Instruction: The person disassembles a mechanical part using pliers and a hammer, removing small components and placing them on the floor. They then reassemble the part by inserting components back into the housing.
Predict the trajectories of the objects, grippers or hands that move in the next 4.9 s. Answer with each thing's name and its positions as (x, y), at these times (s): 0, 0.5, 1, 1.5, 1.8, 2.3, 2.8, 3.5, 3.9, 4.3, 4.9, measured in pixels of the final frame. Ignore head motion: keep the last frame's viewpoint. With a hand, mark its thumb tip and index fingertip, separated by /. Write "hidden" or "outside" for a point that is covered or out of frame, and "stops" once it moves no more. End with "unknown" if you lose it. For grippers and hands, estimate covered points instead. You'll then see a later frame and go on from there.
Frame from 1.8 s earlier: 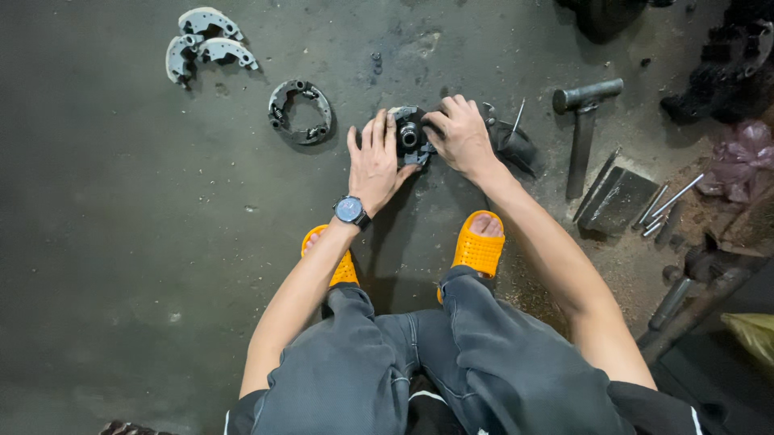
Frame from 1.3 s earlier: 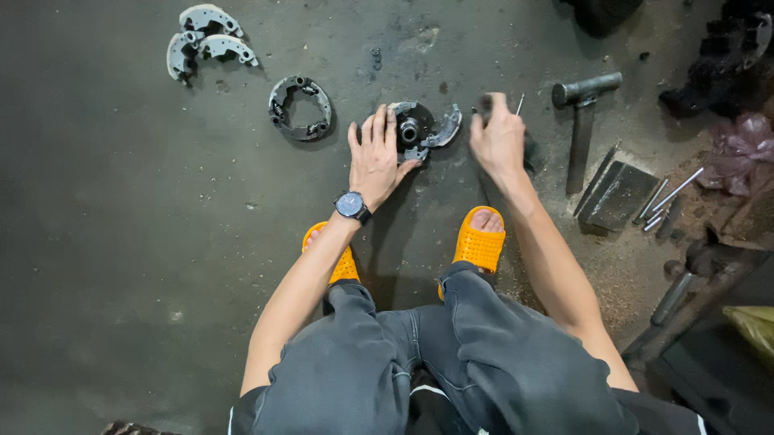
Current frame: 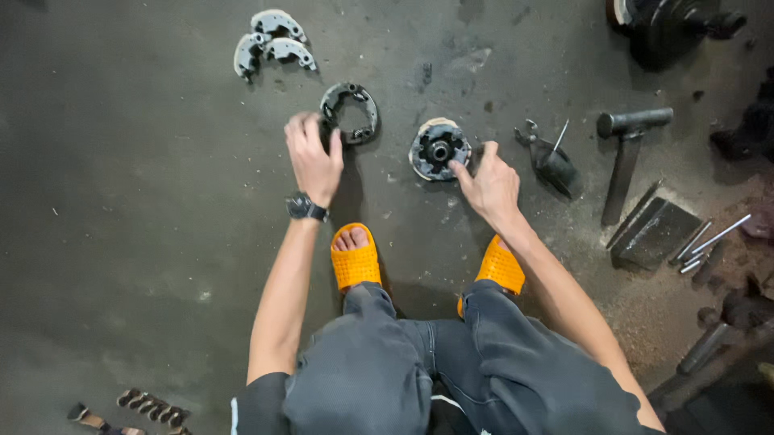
dark curved clutch shoe: (329, 109) (329, 109) (329, 109) (340, 115) (348, 118) (339, 127) (344, 122) (349, 128) (353, 162) (357, 176) (387, 198)
dark curved clutch shoe: (362, 97) (362, 97) (362, 97) (362, 97) (364, 109) (370, 113) (375, 119) (376, 115) (370, 155) (373, 169) (398, 193)
dark curved clutch shoe: (359, 135) (359, 135) (359, 135) (359, 135) (363, 142) (365, 153) (366, 152) (373, 153) (364, 166) (366, 182) (393, 209)
left hand: (338, 129)/(325, 118) (363, 109)/(341, 75) (418, 176)/(438, 118) (349, 113)/(335, 89) (345, 131)/(342, 111) (324, 130)/(316, 125) (344, 113)/(349, 108) (349, 130)/(343, 109) (343, 176)/(341, 159) (336, 170)/(346, 162) (357, 190)/(380, 181)
right hand: (456, 159)/(486, 153) (492, 136)/(495, 136) (472, 150)/(472, 143) (446, 107)/(448, 93) (357, 113)/(364, 86) (375, 155)/(396, 147) (425, 91)/(423, 89) (407, 118)/(407, 102) (377, 165)/(375, 149) (376, 179)/(372, 165) (402, 201)/(390, 190)

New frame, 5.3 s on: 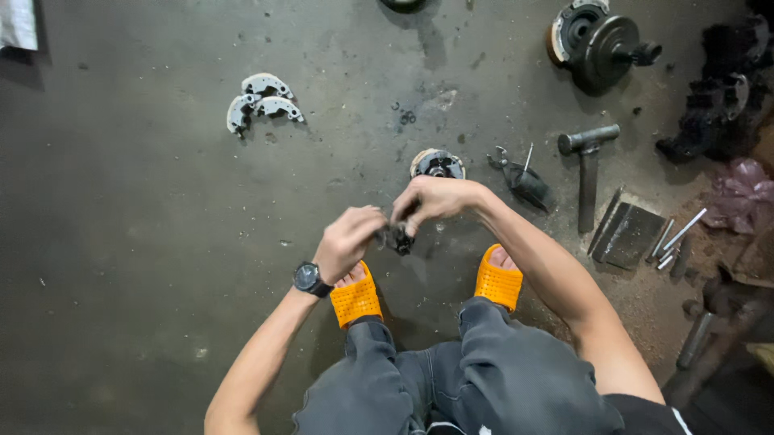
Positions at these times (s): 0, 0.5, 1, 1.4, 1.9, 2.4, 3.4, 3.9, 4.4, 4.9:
dark curved clutch shoe: (394, 238) (388, 232) (362, 199) (382, 220) (388, 234) (342, 163) (338, 165) (336, 181) (331, 181) (341, 188)
dark curved clutch shoe: (404, 234) (400, 227) (369, 170) (389, 203) (412, 223) (355, 155) (356, 148) (353, 170) (351, 168) (359, 160)
dark curved clutch shoe: (403, 247) (402, 243) (375, 194) (392, 230) (413, 249) (357, 182) (367, 177) (355, 200) (356, 197) (364, 187)
thin metal hook tool: (488, 205) (488, 205) (488, 205) (488, 205) (488, 205) (488, 205) (449, 195) (394, 201) stops
left hand: (372, 228)/(382, 221) (373, 235)/(376, 222) (364, 207)/(359, 198) (381, 219)/(377, 218) (389, 236)/(388, 220) (350, 170)/(345, 167) (347, 158)/(338, 156) (350, 174)/(343, 155) (344, 193)/(325, 198) (347, 191)/(353, 195)
right hand: (405, 235)/(393, 226) (402, 224)/(392, 219) (384, 188)/(388, 176) (400, 204)/(393, 195) (412, 229)/(409, 224) (502, 163)/(502, 150) (442, 194)/(435, 190) (391, 202)/(394, 202) (386, 198)/(385, 197) (387, 198)/(384, 196)

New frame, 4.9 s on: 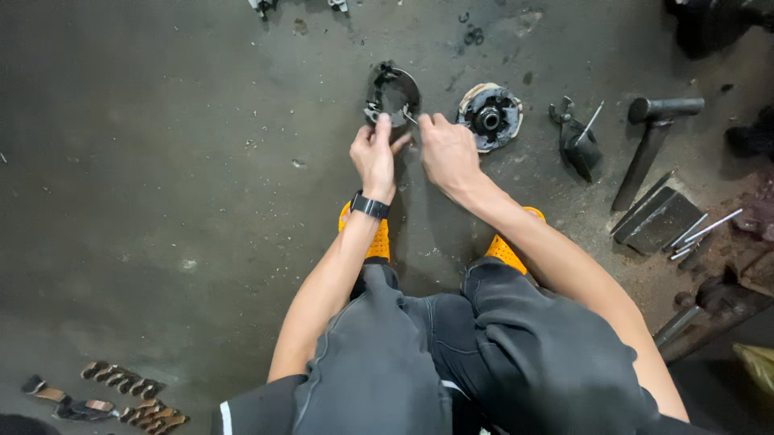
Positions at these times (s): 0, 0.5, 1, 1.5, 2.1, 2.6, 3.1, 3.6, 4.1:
dark curved clutch shoe: (374, 111) (383, 125) (368, 114) (407, 112) (393, 135) (379, 120) (369, 124) (369, 90) (369, 90)
dark curved clutch shoe: (403, 80) (378, 80) (384, 76) (400, 87) (380, 120) (400, 109) (400, 117) (384, 104) (384, 104)
dark curved clutch shoe: (403, 115) (381, 105) (399, 116) (425, 119) (411, 137) (401, 136) (408, 140) (382, 128) (382, 128)
thin metal hook tool: (433, 135) (418, 156) (437, 176) (447, 176) (447, 176) (447, 176) (447, 180) (450, 171) (437, 142)
left hand: (383, 116)/(385, 123) (360, 120)/(380, 128) (373, 122)/(372, 120) (397, 126)/(392, 109) (398, 145)/(400, 140) (388, 102)/(391, 78) (387, 147)/(370, 141) (359, 140)/(338, 134) (371, 123)/(354, 126)
right hand: (429, 133)/(426, 131) (405, 152)/(403, 152) (430, 173)/(433, 170) (411, 128)/(409, 106) (420, 135)/(417, 124) (398, 143)/(418, 140) (437, 192)/(440, 186) (442, 168)/(434, 158) (420, 142)/(411, 135)

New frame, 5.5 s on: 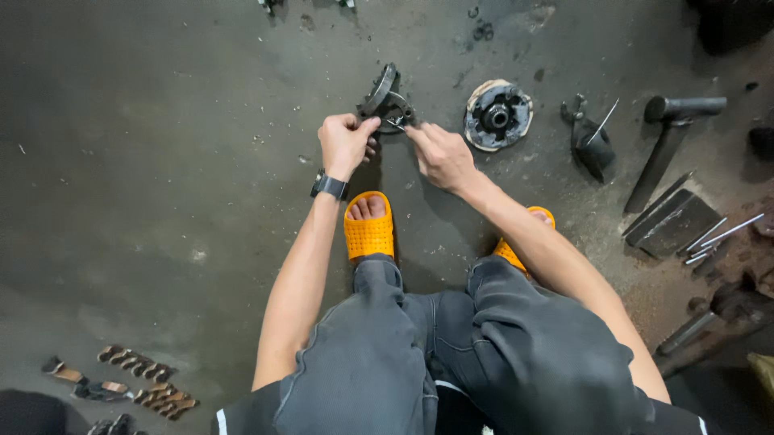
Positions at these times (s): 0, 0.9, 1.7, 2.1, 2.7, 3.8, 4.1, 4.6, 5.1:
dark curved clutch shoe: (382, 89) (366, 97) (351, 153) (356, 148) (363, 144) (362, 136) (362, 134) (377, 142) (404, 141)
dark curved clutch shoe: (397, 105) (406, 93) (418, 97) stops
dark curved clutch shoe: (391, 126) (411, 112) (364, 131) (374, 133) (410, 126) stops
thin metal hook tool: (418, 138) (465, 168) (401, 146) (440, 110) (438, 170) (456, 159) (482, 183) (472, 183) (474, 170)
left hand: (377, 122)/(371, 137) (377, 101)/(371, 91) (351, 160)/(345, 161) (366, 160)/(358, 153) (373, 142)/(358, 131) (400, 156)/(404, 149) (338, 138)/(335, 133) (389, 152)/(380, 135) (414, 152)/(397, 133)
right hand: (417, 139)/(407, 131) (452, 164)/(447, 161) (382, 140)/(393, 133) (424, 113)/(427, 86) (432, 167)/(427, 160) (449, 154)/(445, 146) (468, 174)/(464, 164) (444, 159)/(437, 154) (446, 150)/(442, 146)

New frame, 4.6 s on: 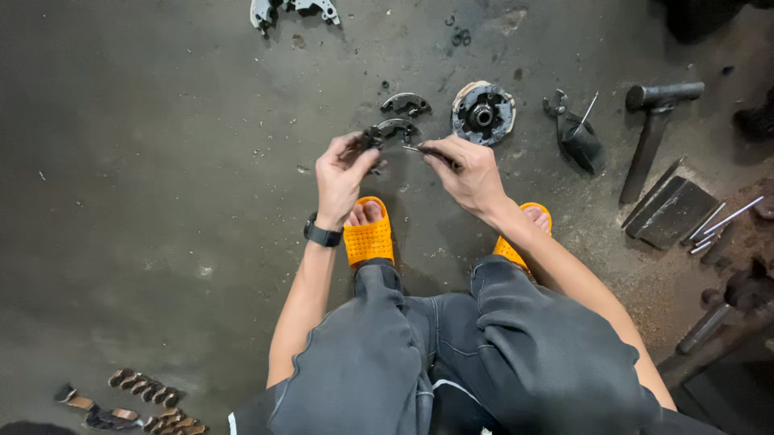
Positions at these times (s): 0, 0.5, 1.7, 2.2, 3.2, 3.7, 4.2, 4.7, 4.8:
dark curved clutch shoe: (365, 143) (390, 141) (396, 128) (386, 132) (334, 118) (331, 112) stops
dark curved clutch shoe: (405, 103) (405, 103) (405, 103) (405, 103) (405, 103) (399, 104) (393, 106) (385, 107) (388, 114)
thin metal hook tool: (443, 158) (443, 148) (520, 85) (473, 128) (519, 85) (539, 98) (506, 142) (487, 139) (476, 138)
left hand: (377, 152)/(368, 137) (400, 150)/(383, 134) (396, 138)/(386, 118) (388, 136)/(387, 126) (346, 127)/(343, 114) (407, 100)/(406, 105) (392, 102)/(395, 95) (394, 127)/(382, 106) (397, 128)/(386, 107)
right hand: (428, 154)/(421, 150) (430, 145)/(425, 142) (492, 69)/(493, 76) (432, 130)/(432, 129) (483, 82)/(495, 80) (525, 88)/(523, 79) (478, 132)/(476, 126) (467, 138)/(465, 133) (457, 137)/(454, 133)

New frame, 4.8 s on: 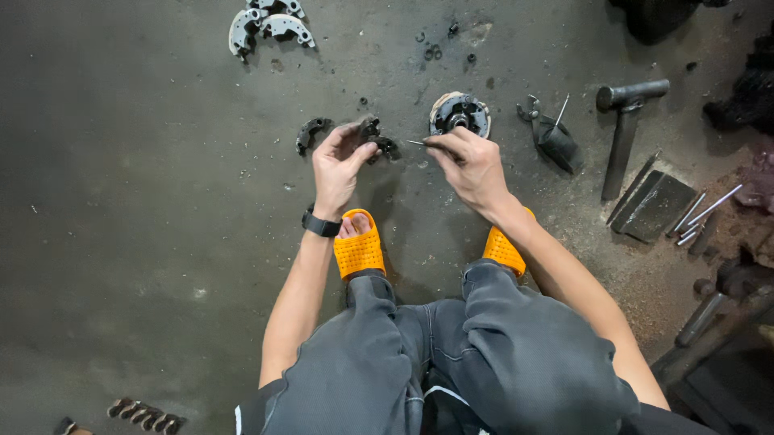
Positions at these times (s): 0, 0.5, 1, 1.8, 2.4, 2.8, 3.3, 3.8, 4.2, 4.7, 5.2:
dark curved clutch shoe: (364, 130) (385, 141) (405, 153) (372, 145) (309, 129) (308, 129) (308, 129) (308, 129) (308, 129) (308, 129) hidden
dark curved clutch shoe: (382, 146) (382, 146) (382, 146) (382, 146) (382, 146) (376, 142) (353, 141) (377, 143) (394, 152) (375, 135) (298, 136)
thin metal hook tool: (450, 149) (446, 148) (454, 165) (504, 94) (480, 140) (465, 164) (454, 158) (441, 150) (445, 161) (520, 82) (530, 50)
left hand: (375, 144)/(363, 125) (394, 152)/(383, 129) (404, 167)/(404, 149) (371, 152)/(376, 134) (301, 141)/(294, 122) (372, 141)/(373, 137) (369, 159)/(356, 137) (386, 157)/(377, 136) (400, 174)/(398, 150) (377, 152)/(381, 124) (320, 157)/(311, 136)
right hand: (432, 148)/(429, 145) (414, 146)/(413, 142) (410, 156)/(426, 156) (479, 72)/(473, 70) (462, 140)/(458, 130) (443, 157)/(439, 150) (432, 155)/(429, 151) (408, 147)/(405, 145) (404, 157)/(418, 157) (497, 69)/(495, 76) (516, 50)/(517, 44)

